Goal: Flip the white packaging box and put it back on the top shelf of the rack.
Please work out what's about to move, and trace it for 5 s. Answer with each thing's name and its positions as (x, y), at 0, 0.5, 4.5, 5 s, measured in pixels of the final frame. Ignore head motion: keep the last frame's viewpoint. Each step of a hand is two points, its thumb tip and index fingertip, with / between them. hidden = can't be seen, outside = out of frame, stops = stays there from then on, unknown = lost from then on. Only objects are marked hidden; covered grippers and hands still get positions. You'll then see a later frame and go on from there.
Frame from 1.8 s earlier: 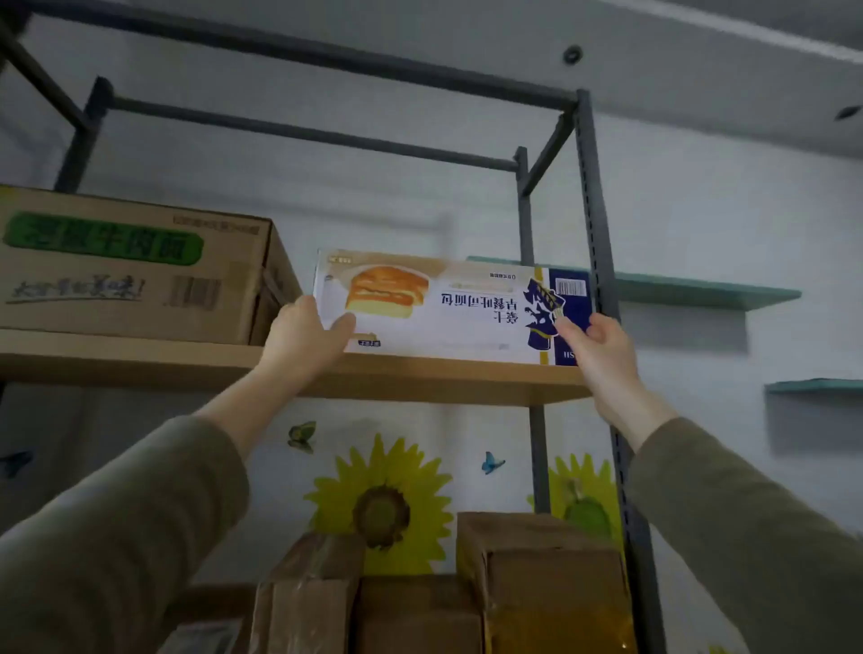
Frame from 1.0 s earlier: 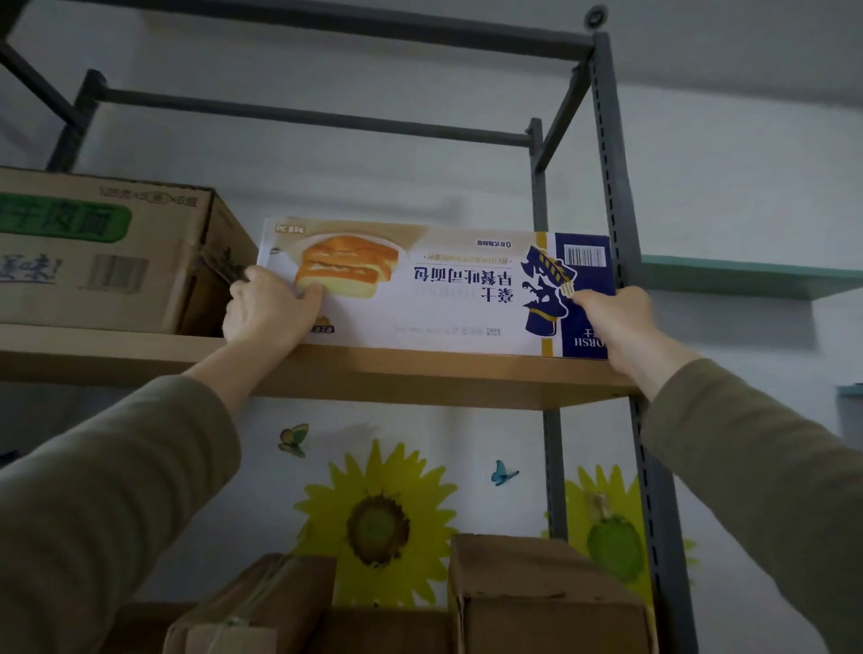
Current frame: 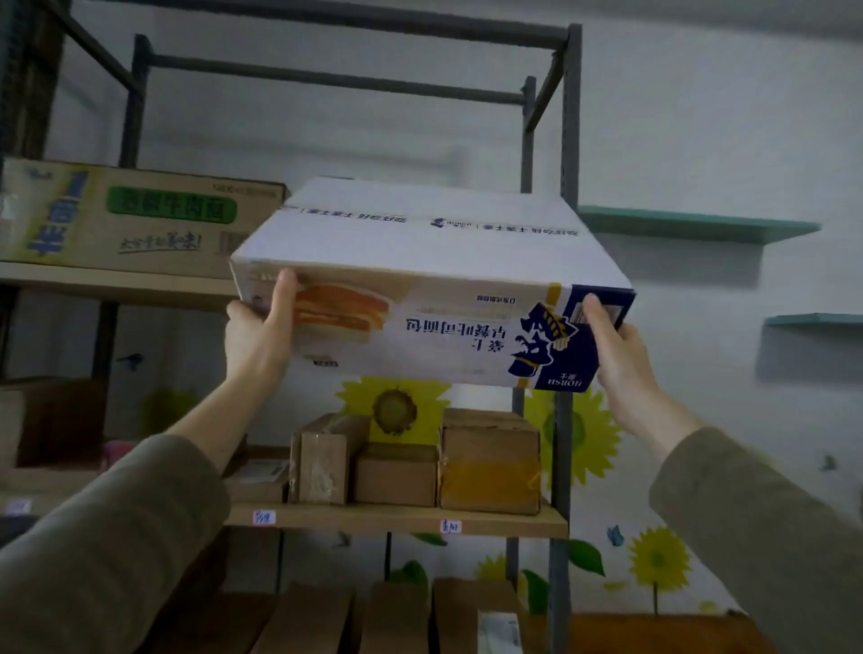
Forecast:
white bread packaging box: (434, 281) (425, 326) hidden (459, 235)
left hand: (287, 272)/(254, 295) (243, 395)/(245, 415) unknown
right hand: (587, 297)/(577, 314) (563, 450)/(557, 431) unknown

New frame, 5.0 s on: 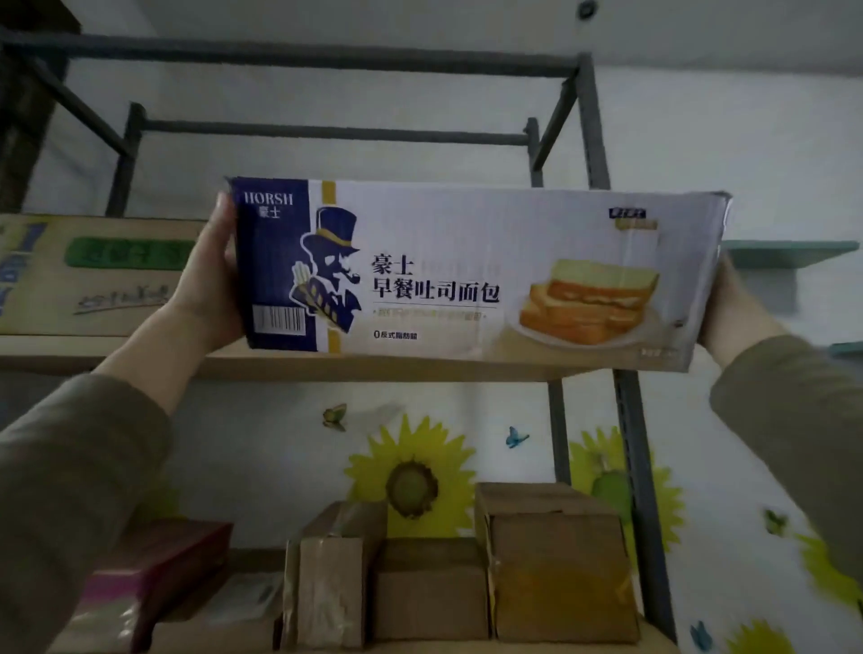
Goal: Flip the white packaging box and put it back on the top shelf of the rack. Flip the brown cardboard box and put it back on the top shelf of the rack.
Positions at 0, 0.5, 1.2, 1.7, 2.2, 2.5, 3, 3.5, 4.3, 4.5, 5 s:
white bread packaging box: (475, 276) (458, 266) (459, 285) (464, 291) (470, 291) (474, 293) (504, 295) stops
large brown noodle carton: (97, 276) (97, 276) (97, 276) (97, 276) (97, 276) (97, 276) (97, 276) (73, 283) (38, 267) outside outside
left hand: (243, 190)/(311, 224) (322, 240)/(314, 267) (356, 295)/(330, 306) (366, 325)/(340, 327) (361, 318)/(348, 309) (343, 309)/(344, 315) (188, 332)/(187, 311) (7, 319)/outside outside outside outside
right hand: (672, 226)/(669, 249) (618, 239)/(581, 244) (587, 284)/(586, 286) (586, 302)/(591, 319) (594, 315)/(598, 319) (572, 307)/(582, 305) (299, 322)/(308, 313) (235, 305)/(273, 287) (209, 275)/(247, 266) (179, 259)/(224, 248) (120, 268)/(192, 253)

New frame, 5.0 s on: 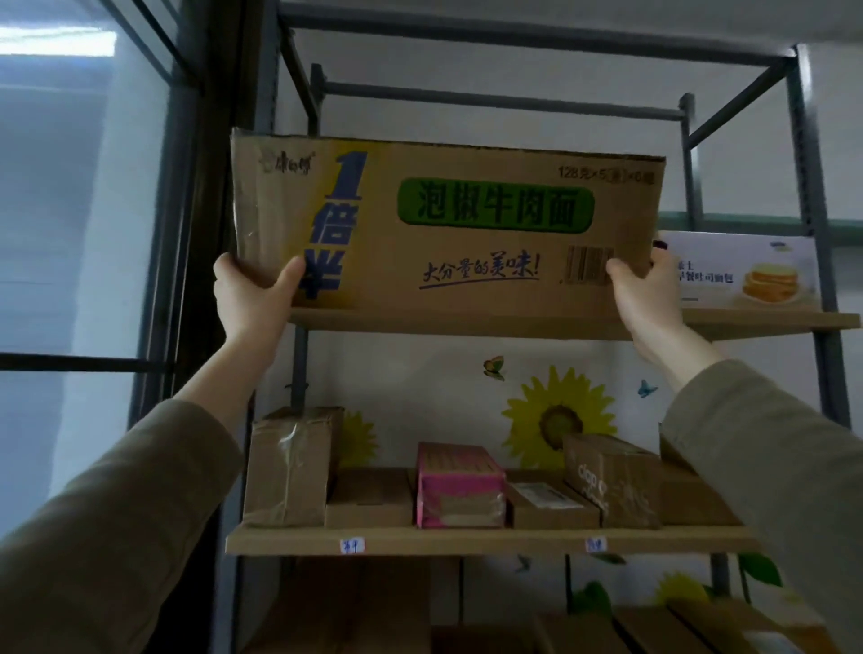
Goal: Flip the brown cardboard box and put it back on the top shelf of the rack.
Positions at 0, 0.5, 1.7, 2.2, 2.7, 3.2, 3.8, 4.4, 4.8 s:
large brown noodle carton: (445, 232) (443, 277) (440, 393) (441, 383) (445, 308) (458, 251) (442, 224) (434, 238) (431, 240)
left hand: (299, 257)/(238, 250) (288, 382)/(233, 359) (214, 627)/(249, 587) (210, 598)/(239, 571) (235, 428)/(193, 407) (278, 291)/(219, 274) (310, 255)/(279, 240) (317, 283)/(303, 276) (316, 284)/(301, 279)
right hand: (617, 255)/(644, 243) (624, 368)/(637, 344) (676, 576)/(655, 558) (687, 567)/(663, 546) (692, 449)/(697, 423) (651, 315)/(668, 292) (582, 274)/(602, 258) (553, 296)/(561, 285) (553, 298)/(556, 292)

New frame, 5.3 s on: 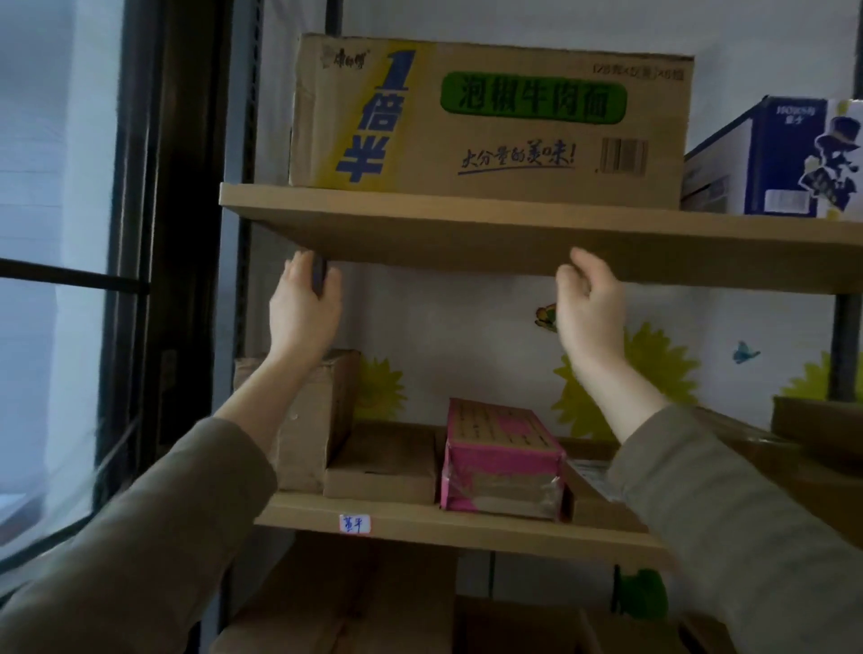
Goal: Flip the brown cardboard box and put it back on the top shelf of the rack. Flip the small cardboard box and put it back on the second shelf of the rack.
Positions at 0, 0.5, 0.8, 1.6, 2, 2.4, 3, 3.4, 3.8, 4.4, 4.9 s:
small taped cardboard box: (310, 425) (310, 425) (304, 420) (309, 388) (297, 397) (329, 379) (295, 403) (306, 396) (279, 371) (284, 423) (278, 423)
left hand: (330, 263)/(309, 244) (244, 401)/(214, 389) (253, 387)/(258, 395) (219, 406)/(216, 423) (158, 395)/(210, 391) (216, 412)/(220, 409) (207, 413)/(221, 405) (216, 416)/(226, 394) (218, 328)/(218, 338) (248, 388)/(252, 378) (288, 484)/(287, 456)
right hand: (567, 262)/(573, 243) (338, 377)/(356, 375) (323, 359)/(339, 381) (368, 416)/(354, 406) (345, 392)/(340, 399) (388, 425)/(359, 422) (348, 416)/(347, 395) (355, 419)/(352, 402) (315, 340)/(305, 352) (321, 377)/(297, 402) (330, 483)/(363, 456)

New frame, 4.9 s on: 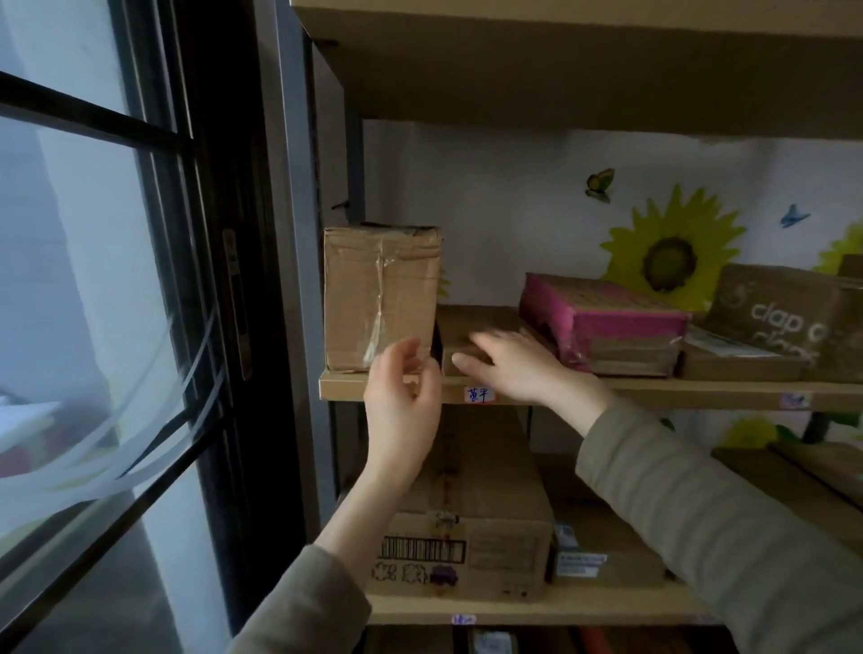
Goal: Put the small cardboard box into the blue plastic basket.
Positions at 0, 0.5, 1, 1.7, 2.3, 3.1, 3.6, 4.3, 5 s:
small flat cardboard box with label: (475, 337) (496, 336) (598, 342) (763, 421) outside outside outside outside outside
left hand: (427, 356)/(413, 330) (462, 386)/(459, 373) (552, 395)/(532, 375) (673, 463)/(672, 439) outside outside outside outside outside
right hand: (453, 355)/(468, 330) (506, 361)/(513, 311) (629, 379)/(642, 352) (818, 485)/(829, 467) outside outside outside outside outside

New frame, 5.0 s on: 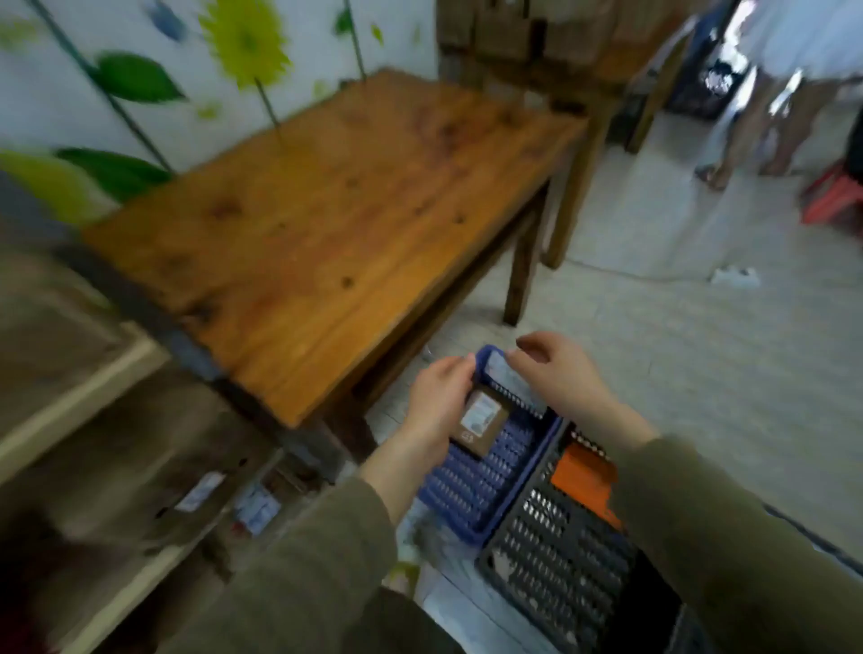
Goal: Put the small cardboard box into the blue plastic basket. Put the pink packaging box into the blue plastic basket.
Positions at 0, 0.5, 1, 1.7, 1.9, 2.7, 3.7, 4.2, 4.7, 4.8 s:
pink packaging box: hidden hidden hidden hidden hidden hidden hidden (496, 403) (452, 458) (448, 469)

